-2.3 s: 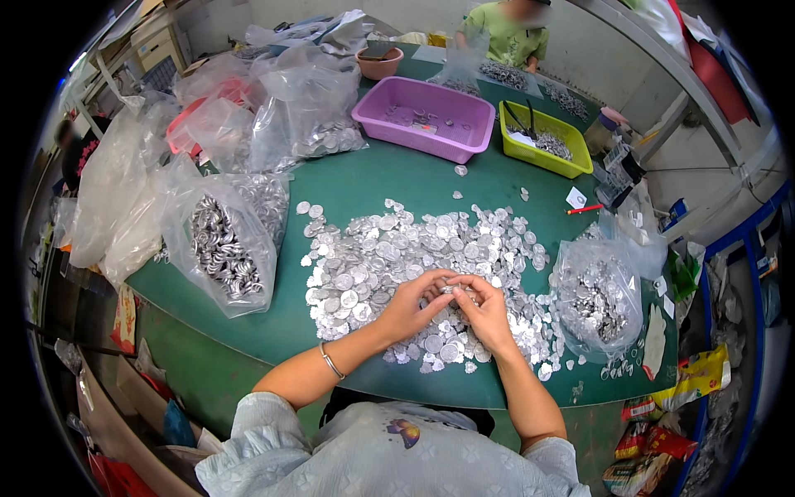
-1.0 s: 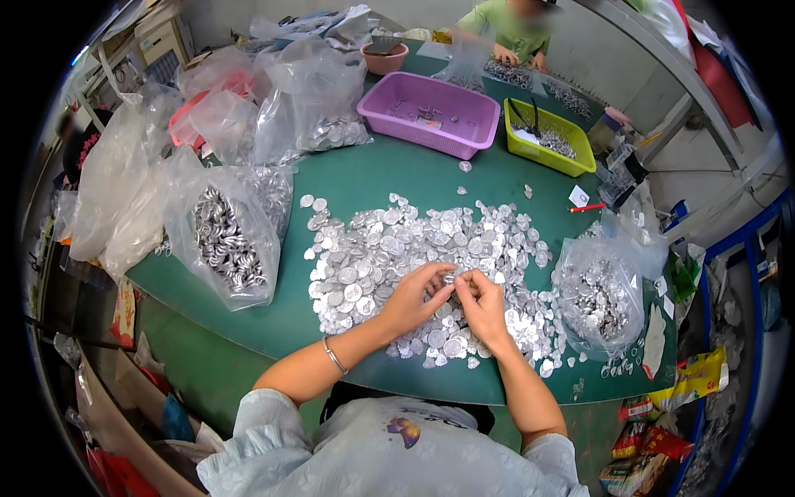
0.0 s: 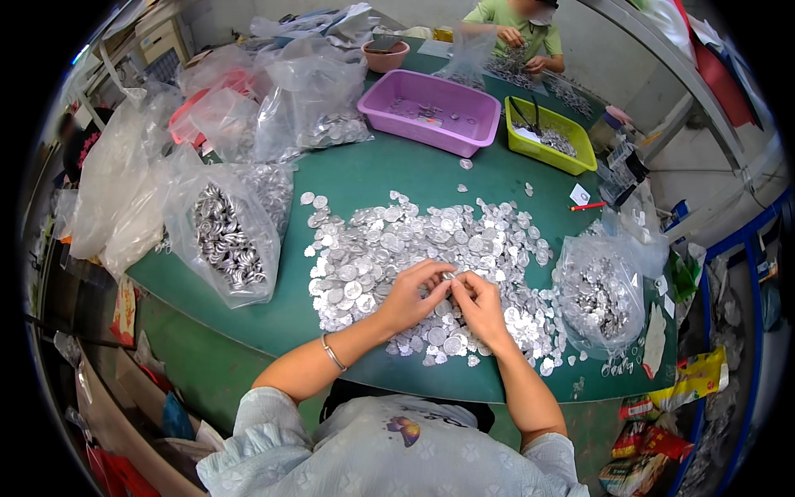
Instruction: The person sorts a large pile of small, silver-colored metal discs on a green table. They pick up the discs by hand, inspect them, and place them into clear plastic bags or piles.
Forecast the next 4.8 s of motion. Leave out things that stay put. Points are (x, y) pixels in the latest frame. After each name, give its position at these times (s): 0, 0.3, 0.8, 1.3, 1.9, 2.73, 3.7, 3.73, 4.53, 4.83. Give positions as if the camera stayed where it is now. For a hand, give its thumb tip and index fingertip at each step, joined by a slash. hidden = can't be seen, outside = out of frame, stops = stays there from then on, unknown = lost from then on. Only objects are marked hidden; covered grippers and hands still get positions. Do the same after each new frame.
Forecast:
small silver metal ring: (450, 277) (449, 275) (450, 275) (450, 274) (451, 271) (324, 237) hidden hidden hidden hidden
left hand: (446, 286)/(454, 268) (445, 285)/(453, 266) (445, 285)/(452, 266) (445, 285)/(452, 267) (442, 279)/(451, 263) (333, 217)/(336, 204) (362, 220)/(359, 206) (362, 221)/(359, 208) (236, 227)/(226, 212) (270, 234)/(259, 215)
right hand: (452, 283)/(453, 289) (452, 283)/(452, 289) (452, 284)/(452, 288) (452, 284)/(452, 288) (451, 283)/(452, 287) (453, 285)/(456, 286) (462, 262)/(462, 265) (463, 263)/(462, 266) (488, 252)/(467, 262) (503, 248)/(470, 251)

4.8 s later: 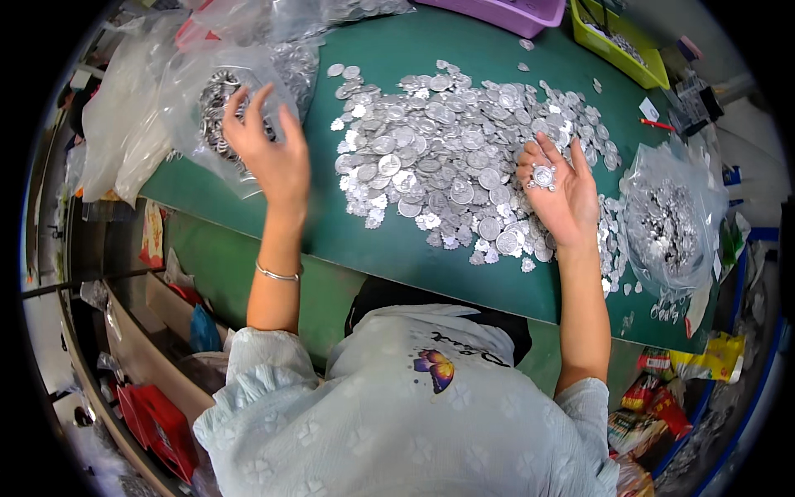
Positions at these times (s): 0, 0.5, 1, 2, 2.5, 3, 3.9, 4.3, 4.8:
handful of silver metal charms: hidden hidden (364, 78) (388, 92) (409, 85) (407, 90) (404, 98) (404, 99) (360, 74)
left hand: (283, 105)/(269, 85) (412, 116)/(415, 103) (353, 67)/(368, 56) (396, 94)/(394, 86) (412, 93)/(409, 86) (415, 94)/(412, 82) (408, 109)/(403, 85) (409, 112)/(402, 95) (365, 59)/(376, 64)
right hand: (574, 139)/(535, 134) (535, 163)/(528, 156) (431, 113)/(431, 100) (423, 95)/(435, 100) (380, 61)/(380, 71) (314, 75)/(313, 71) (456, 90)/(456, 79) (422, 93)/(411, 79) (422, 94)/(419, 84)

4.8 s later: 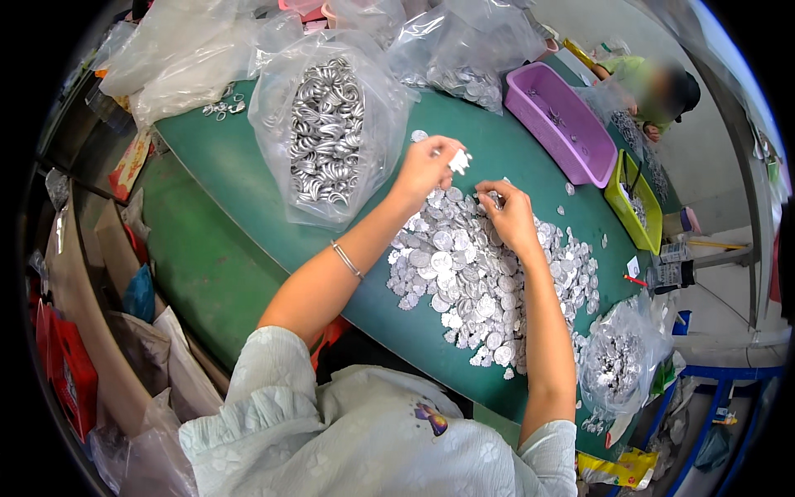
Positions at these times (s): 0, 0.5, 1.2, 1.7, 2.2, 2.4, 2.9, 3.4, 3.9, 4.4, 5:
handful of silver metal charms: (445, 157) (414, 142) (416, 145) (418, 147) (425, 150) (429, 151) (440, 161) (408, 141) (441, 175) (439, 379) (444, 409)
left hand: (458, 148)/(461, 155) (431, 132)/(434, 124) (427, 156)/(422, 147) (430, 128)/(434, 137) (444, 151)/(443, 140) (442, 161)/(448, 134) (457, 163)/(465, 161) (428, 131)/(436, 130) (463, 170)/(462, 176) (452, 339)/(469, 354) (465, 399)/(476, 399)
right hand: (480, 199)/(481, 189) (434, 191)/(443, 168) (444, 161)/(436, 148) (422, 179)/(429, 163) (421, 181)/(426, 160) (450, 167)/(452, 158) (503, 199)/(500, 197) (447, 199)/(456, 191) (498, 239)/(486, 255) (447, 363)/(452, 338) (517, 367)/(529, 355)

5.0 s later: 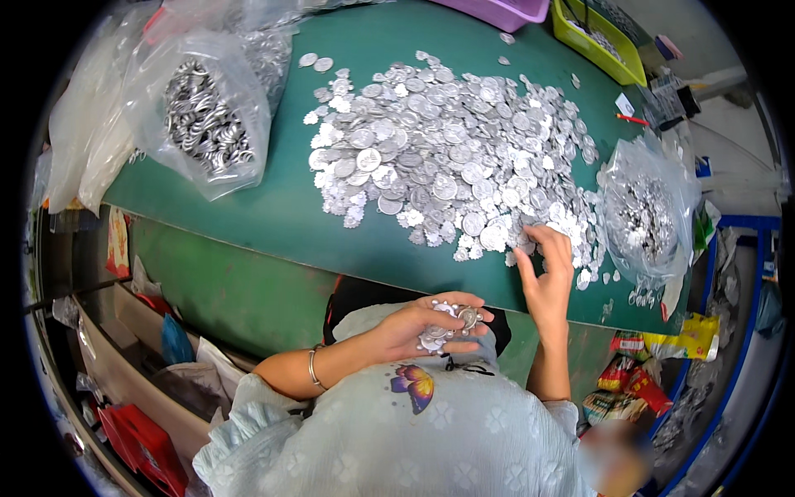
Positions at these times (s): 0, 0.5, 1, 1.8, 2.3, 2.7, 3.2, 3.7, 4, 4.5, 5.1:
handful of silver metal charms: (447, 326) (442, 345) (447, 327) (527, 267) (655, 223) hidden hidden hidden hidden hidden hidden
left hand: (466, 306)/(483, 302) (475, 319)/(492, 331) (464, 303)/(489, 288) (544, 266)/(566, 234) (506, 248)/(533, 230) (525, 195)/(548, 171) (508, 193)/(524, 178) (497, 219)/(523, 194) (498, 222)/(523, 195) (500, 222)/(525, 195) (497, 207)/(519, 179)
right hand: (520, 250)/(528, 231) (477, 270)/(479, 245) (526, 207)/(527, 198) (536, 235)/(520, 214) (676, 218)/(675, 208) (615, 204)/(641, 192) (541, 208)/(544, 187) (553, 166)/(563, 154) (544, 166)/(555, 156) (539, 172)/(550, 149) (592, 224)/(583, 197)

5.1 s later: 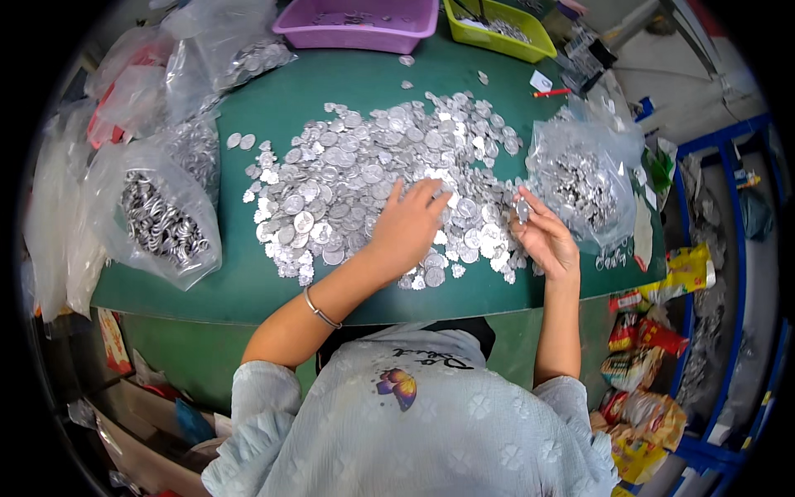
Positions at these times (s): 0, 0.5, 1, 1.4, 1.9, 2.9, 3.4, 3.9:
left hand: (436, 225)/(448, 192) (449, 236)/(467, 213) (435, 219)/(442, 193) (453, 240)/(478, 220) (450, 234)/(464, 219) (460, 259)/(481, 231) stops
right hand: (531, 211)/(518, 187) (501, 238)/(508, 215) (565, 236)/(561, 229) (532, 246)/(533, 242) (482, 246)/(499, 243) (543, 233)/(547, 224) (553, 255)/(550, 256) (626, 261)/(623, 264)

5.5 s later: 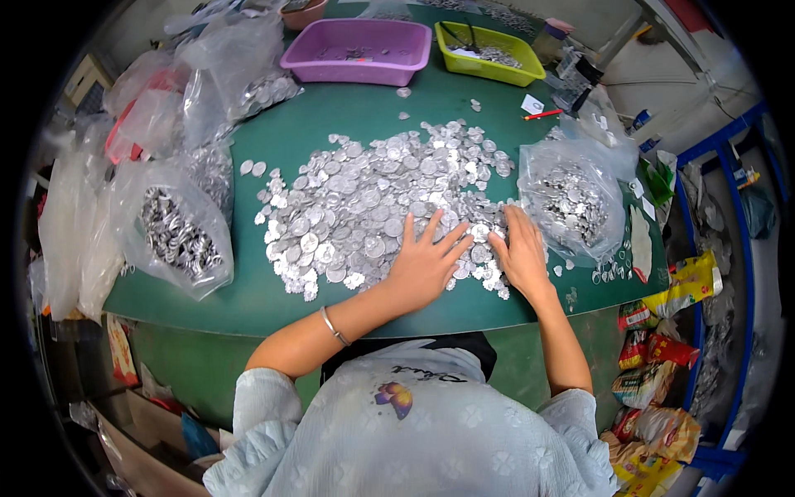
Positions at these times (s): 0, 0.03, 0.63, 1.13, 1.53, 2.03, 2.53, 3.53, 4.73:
left hand: (455, 268)/(469, 236) (455, 266)/(468, 233) (455, 253)/(458, 218) (326, 269)/(288, 227) (332, 263)/(305, 218) (331, 257)/(306, 215) (327, 259)/(303, 217) (280, 166)/(261, 153) (298, 188)/(298, 176)
right hand: (490, 238)/(507, 209) (487, 239)/(506, 210) (458, 243)/(479, 206) (453, 234)/(475, 199) (450, 206)/(463, 182) (459, 182)/(464, 173) (430, 213)/(432, 191) (500, 133)/(509, 127) (450, 148)/(454, 140)

